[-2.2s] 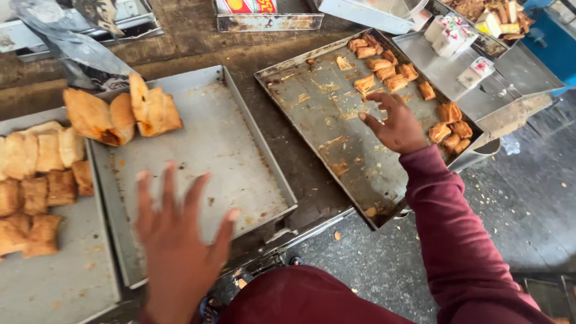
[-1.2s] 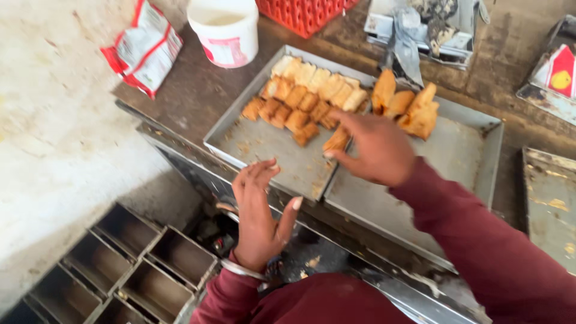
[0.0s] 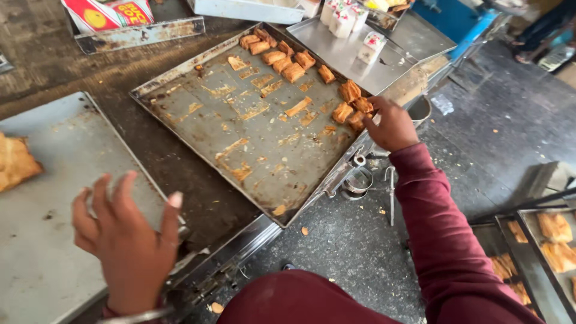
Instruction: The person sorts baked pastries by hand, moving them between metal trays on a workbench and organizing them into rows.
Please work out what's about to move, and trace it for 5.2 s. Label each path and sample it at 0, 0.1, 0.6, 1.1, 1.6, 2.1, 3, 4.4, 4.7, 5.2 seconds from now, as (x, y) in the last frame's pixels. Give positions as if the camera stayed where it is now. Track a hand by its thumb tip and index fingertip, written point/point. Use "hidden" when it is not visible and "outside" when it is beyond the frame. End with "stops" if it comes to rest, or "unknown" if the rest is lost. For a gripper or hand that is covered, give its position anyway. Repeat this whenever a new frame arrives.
browned puff pastry: (350, 91) (350, 91) (346, 93) (348, 89) (305, 133) (303, 130) (160, 214) outside outside outside
golden puff pastry roll: (342, 112) (342, 112) (342, 112) (342, 112) (342, 112) (349, 108) (259, 161) outside stops
left hand: (176, 201)/(127, 178) (175, 195)/(121, 181) (175, 193)/(124, 188) (172, 194)/(126, 195) (219, 173)/(183, 161) (319, 157)/(302, 114) (166, 244)/(113, 190) outside outside/(66, 285) (309, 152)/(289, 129)
right hand: (358, 118)/(367, 102) (369, 107)/(372, 91) (362, 101)/(345, 86) (362, 100)/(344, 79) (313, 136)/(297, 105) (347, 114)/(352, 95) (274, 179)/(242, 139) (56, 245)/(14, 204) (213, 206)/(207, 169) (363, 135)/(360, 115)

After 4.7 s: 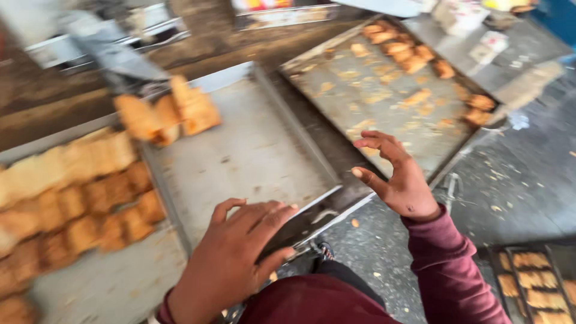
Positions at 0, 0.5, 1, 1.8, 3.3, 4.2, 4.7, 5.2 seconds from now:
bunch of three golden pastries: (405, 56) (405, 56) (413, 49) (428, 74) (63, 290) stops
bunch of dark brown pastries: (380, 32) (380, 32) (380, 32) (380, 32) (380, 32) (380, 32) (400, 35) (389, 42)
left hand: (289, 251)/(288, 207) (435, 142)/(418, 119) (424, 136)/(394, 117) (425, 138)/(404, 126) outside (453, 144)/(440, 135) (422, 133)/(412, 121) (418, 130)/(408, 121)
right hand: (356, 174)/(357, 143) (477, 134)/(475, 115) (399, 62)/(403, 41) (434, 45)/(406, 61) (193, 216)/(163, 189) (489, 112)/(491, 83) (401, 46)/(395, 19) (392, 50)/(389, 35)

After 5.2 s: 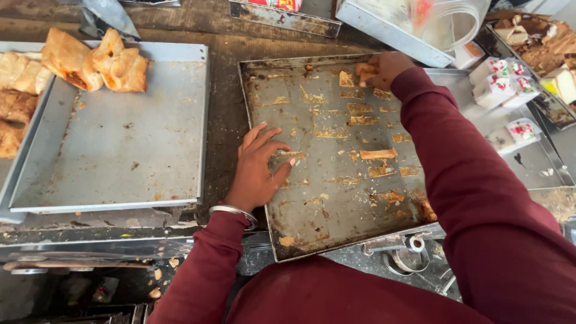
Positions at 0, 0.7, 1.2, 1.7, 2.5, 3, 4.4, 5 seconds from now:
bunch of dark brown pastries: (366, 72) (301, 175) (182, 153) outside outside outside hidden hidden
bunch of small browned pastries: (428, 211) (428, 211) hidden hidden hidden hidden (426, 192) (381, 190)
left hand: (291, 163)/(287, 150) (278, 151)/(273, 139) outside outside outside outside (305, 197)/(299, 179) (297, 196)/(293, 183)
right hand: (366, 81)/(373, 64) (312, 193)/(293, 161) (213, 180)/(196, 137) outside outside (15, 152)/(30, 121) (414, 202)/(434, 170) (364, 212)/(373, 166)

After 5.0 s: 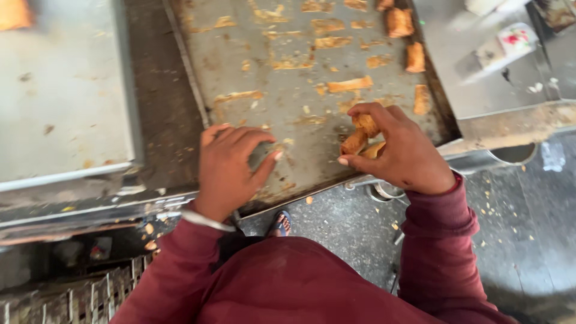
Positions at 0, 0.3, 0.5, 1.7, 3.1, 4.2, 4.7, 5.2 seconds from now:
dark greasy baking tray: (306, 81) (306, 81) (306, 81) (306, 81) (306, 81) (347, 82) (339, 80) (329, 77)
bunch of small browned pastries: (362, 137) (311, 134) (241, 138) outside stops
thin pastry strip: (349, 86) (349, 86) (349, 86) hidden (362, 92) hidden hidden hidden
left hand: (275, 151)/(269, 139) (226, 180)/(213, 159) (16, 220)/outside outside (306, 155)/(295, 117) (293, 152)/(287, 135) outside outside
right hand: (345, 161)/(352, 111) (274, 184)/(262, 125) (158, 209)/(106, 150) outside (373, 102)/(372, 77) (418, 52)/(426, 37) unknown

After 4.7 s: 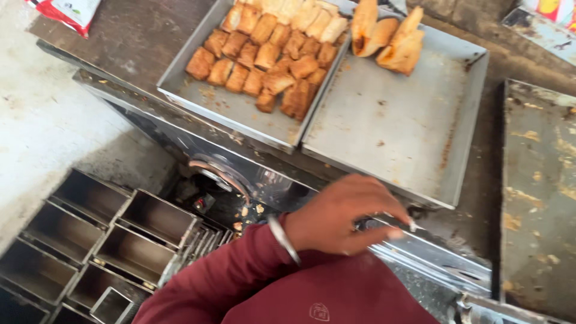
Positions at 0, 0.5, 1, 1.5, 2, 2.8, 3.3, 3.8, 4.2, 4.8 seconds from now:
dark greasy baking tray: (571, 205) (543, 189) (575, 204) (575, 212) stops
left hand: (397, 236)/(403, 222) (339, 202)/(347, 190) (497, 258)/(506, 247) (534, 243)/(530, 228) (531, 245)/(532, 232) (529, 238)/(529, 227) (526, 236)/(526, 228) (527, 232)/(525, 225) (533, 241)/(533, 233) (549, 265)/(549, 262)

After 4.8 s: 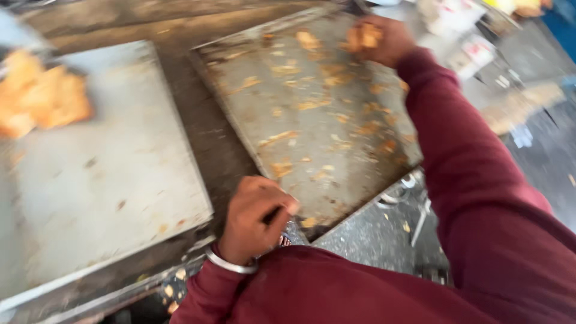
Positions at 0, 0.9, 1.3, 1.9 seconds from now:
handful of flaky pastries: (364, 38) outside outside outside
left hand: (291, 206)/(288, 204) outside outside outside
right hand: (353, 54)/(352, 25) outside outside outside

